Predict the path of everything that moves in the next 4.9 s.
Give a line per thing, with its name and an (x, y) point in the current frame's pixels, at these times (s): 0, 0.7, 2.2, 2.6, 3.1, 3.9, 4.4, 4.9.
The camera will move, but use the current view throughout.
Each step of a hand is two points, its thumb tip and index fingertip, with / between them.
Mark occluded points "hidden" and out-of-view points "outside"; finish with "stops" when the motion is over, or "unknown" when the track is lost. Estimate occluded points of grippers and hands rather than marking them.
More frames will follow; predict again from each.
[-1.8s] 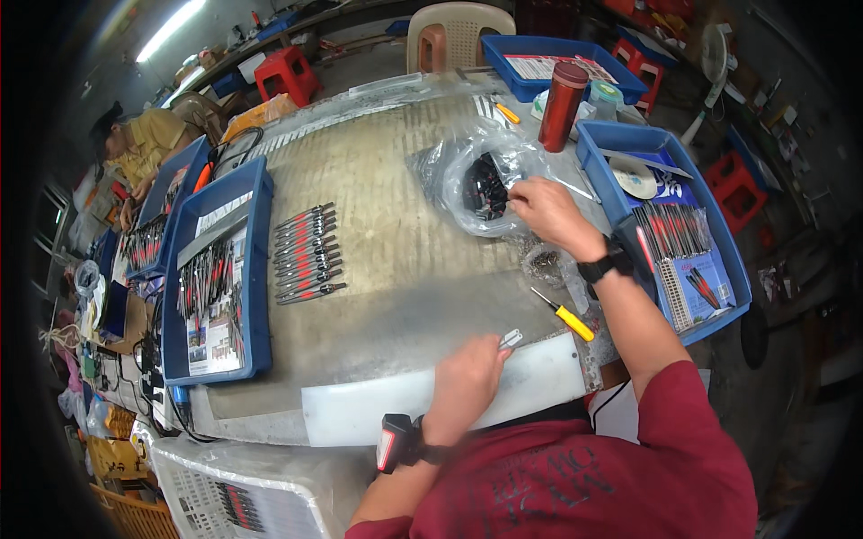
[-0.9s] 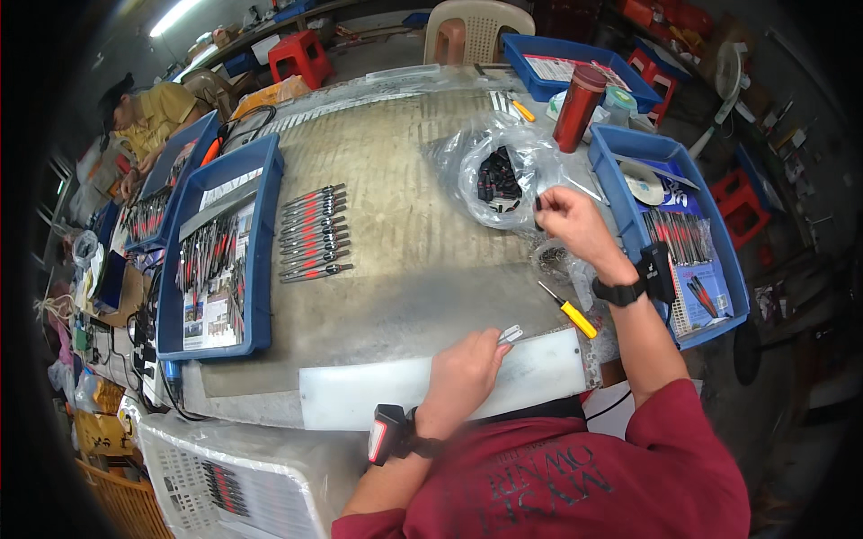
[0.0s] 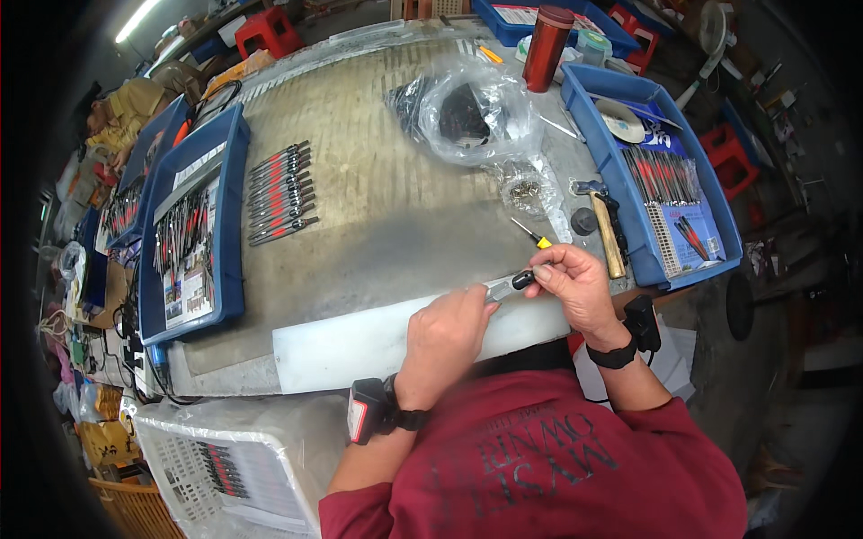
metal compass body with red grips: (495, 290) (493, 301) (503, 318) (505, 322) (507, 326) (506, 317) (505, 313) (506, 308)
black plastic compass cap: (523, 279) (514, 291) (519, 315) (520, 319) (521, 324) (521, 314) (520, 310) (519, 305)
left hand: (487, 308)/(480, 294) (491, 314)/(483, 297) (507, 329)/(495, 319) (511, 331)/(499, 322) (513, 336)/(504, 326) (511, 327)/(500, 318) (510, 324)/(499, 315) (510, 319)/(496, 313)
right hand: (536, 268)/(530, 261) (527, 283)/(522, 279) (529, 319)/(527, 304) (529, 324)/(527, 310) (530, 329)/(527, 316) (534, 315)/(532, 304) (530, 313)/(529, 297) (530, 307)/(525, 290)

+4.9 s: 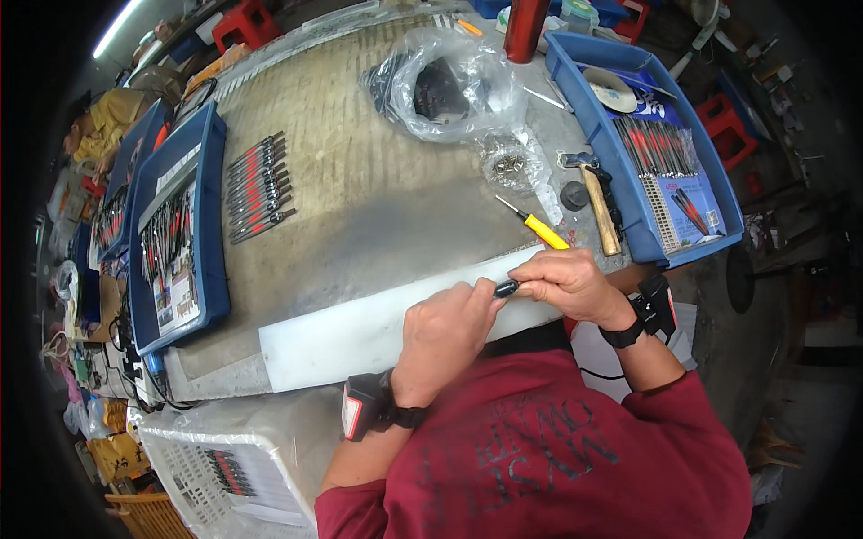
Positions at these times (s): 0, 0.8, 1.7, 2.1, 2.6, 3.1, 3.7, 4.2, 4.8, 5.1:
metal compass body with red grips: (492, 292) (480, 278) stops
black plastic compass cap: (507, 288) (494, 271) stops
left hand: (498, 304)/(482, 299) (484, 290)/(474, 275) (485, 290)/(472, 285) (486, 289)/(473, 283) (485, 291)/(476, 280) (485, 289)/(474, 282) (485, 291)/(475, 280) (485, 291)/(474, 280) (485, 289)/(471, 288) (485, 289)/(471, 287)
right hand: (518, 291)/(513, 273) (520, 172)/(519, 169) (522, 189)/(523, 187) (511, 264)/(513, 261) (507, 269)/(510, 264) (505, 269)/(514, 258) (522, 169)/(523, 164) stops

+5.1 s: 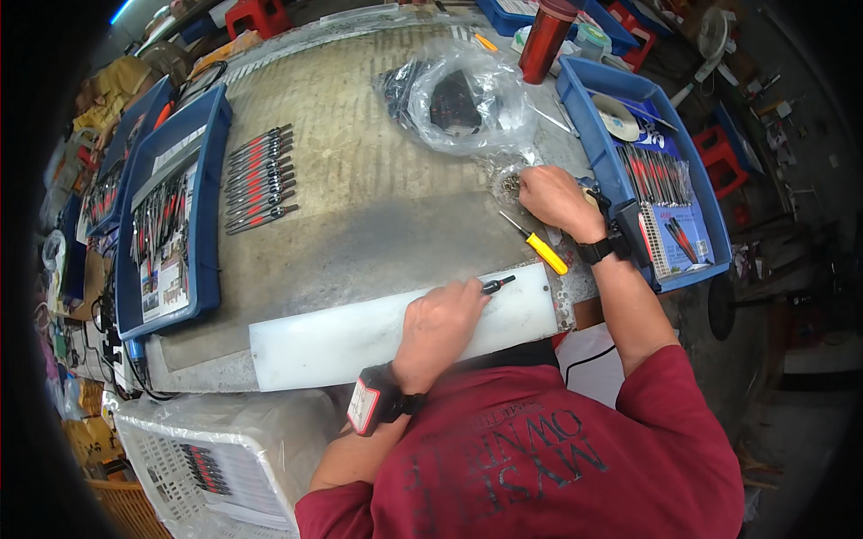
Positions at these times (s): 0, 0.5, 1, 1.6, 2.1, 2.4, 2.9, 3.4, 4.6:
right hand: (526, 188)/(531, 187) (519, 250)/(515, 253) (504, 277)/(505, 274) (511, 284)/(509, 277) (511, 290)/(510, 286) (510, 289)/(511, 286) (507, 288)/(510, 285) (502, 286)/(505, 271) (499, 281)/(499, 284)

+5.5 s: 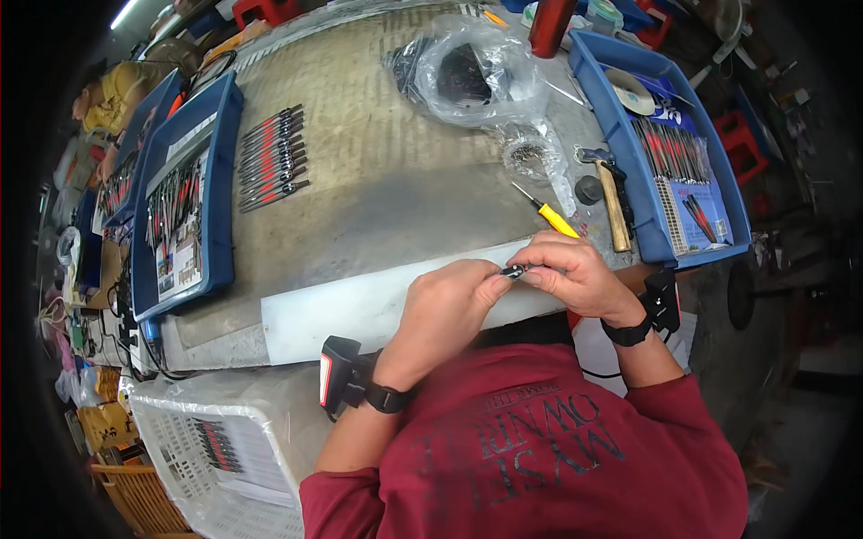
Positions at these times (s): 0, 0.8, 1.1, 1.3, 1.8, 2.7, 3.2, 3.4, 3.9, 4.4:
metal compass body with red grips: (500, 274) (495, 284) (483, 278) (483, 287) (483, 288) (483, 280) (499, 282) (490, 278) stops
left hand: (506, 282)/(493, 273) (505, 290)/(479, 298) (509, 282)/(477, 292) (505, 294)/(476, 299) (510, 295)/(479, 298) (502, 284)/(470, 286) (498, 276)/(474, 292) stops
right hand: (524, 278)/(514, 265) (518, 299)/(516, 287) (509, 285)/(511, 272) (515, 297)/(513, 285) (517, 297)/(516, 285) (509, 286)/(509, 271) stops

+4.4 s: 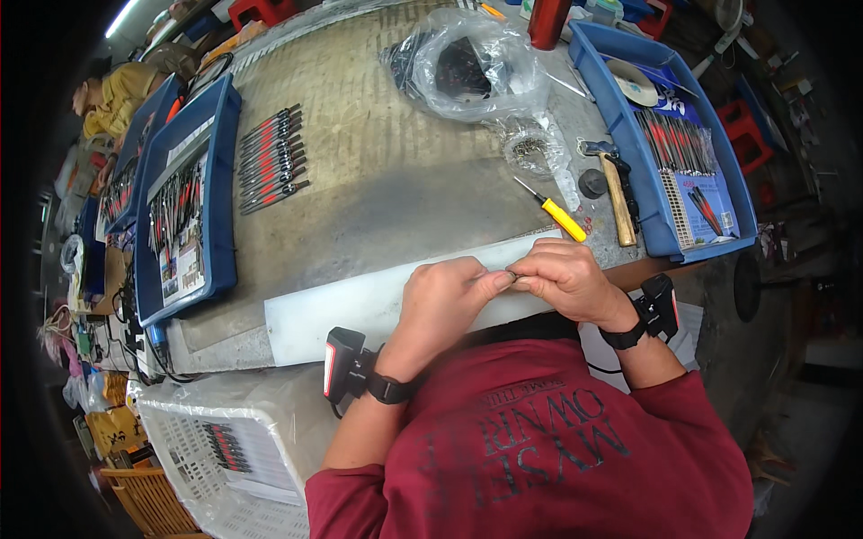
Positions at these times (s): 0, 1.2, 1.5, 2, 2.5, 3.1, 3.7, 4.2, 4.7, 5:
metal compass body with red grips: (495, 274) (494, 267) (466, 248) (419, 217) (298, 202) (292, 198) (273, 208) stops
black plastic compass cap: hidden (502, 266) (506, 265) (435, 212) (309, 195) (305, 192) stops
left hand: (508, 275)/(475, 292) (485, 265)/(474, 270) (494, 268)/(485, 270) (427, 227)/(418, 210) (301, 213)/(295, 208) (288, 210)/(289, 204) (277, 200)/(278, 184) (198, 212)/(197, 210) (211, 259)/(207, 257) (197, 236)/(194, 241)
right hand: (515, 286)/(514, 272) (514, 264)/(511, 255) (511, 261)/(514, 261) (515, 253)/(507, 234) (509, 259)/(505, 243) (514, 257)/(508, 242) (515, 258)/(509, 245) (518, 254)/(512, 243) stops

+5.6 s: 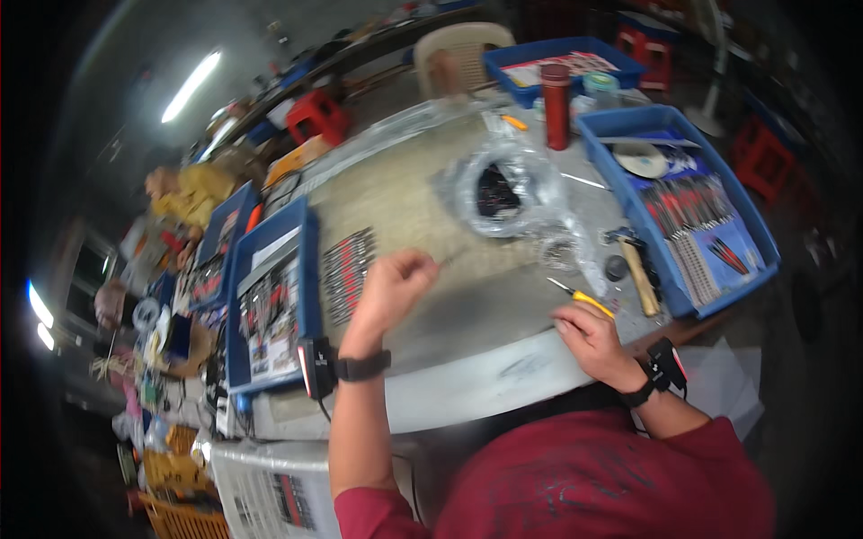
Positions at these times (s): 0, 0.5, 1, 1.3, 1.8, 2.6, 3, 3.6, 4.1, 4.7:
compass leg with red grip and black tip: hidden (533, 319) (500, 308) (493, 309) (501, 321) (544, 315) (566, 320) (547, 318) (545, 318) (524, 337)
compass leg with red grip: hidden (740, 257) (740, 257) (740, 257) (735, 257) (630, 327) (481, 392) (465, 397) (469, 396) (489, 358)
left hand: (433, 272)/(431, 275) (528, 319)/(523, 306) (490, 300)/(492, 298) (481, 299)/(485, 299) (492, 310)/(494, 313) (542, 307)/(543, 320) (567, 315)/(566, 316) (548, 311)/(545, 320) (546, 310)/(548, 324) (527, 329)/(534, 339)
right hand: (559, 326)/(554, 315) (559, 331)/(561, 326) (655, 266)/(657, 253) (731, 239)/(729, 239) (730, 255)/(728, 254) (714, 211)/(712, 207) (587, 317)/(581, 311) (567, 329)/(567, 328) (568, 330)/(569, 329) (549, 353)/(544, 351)

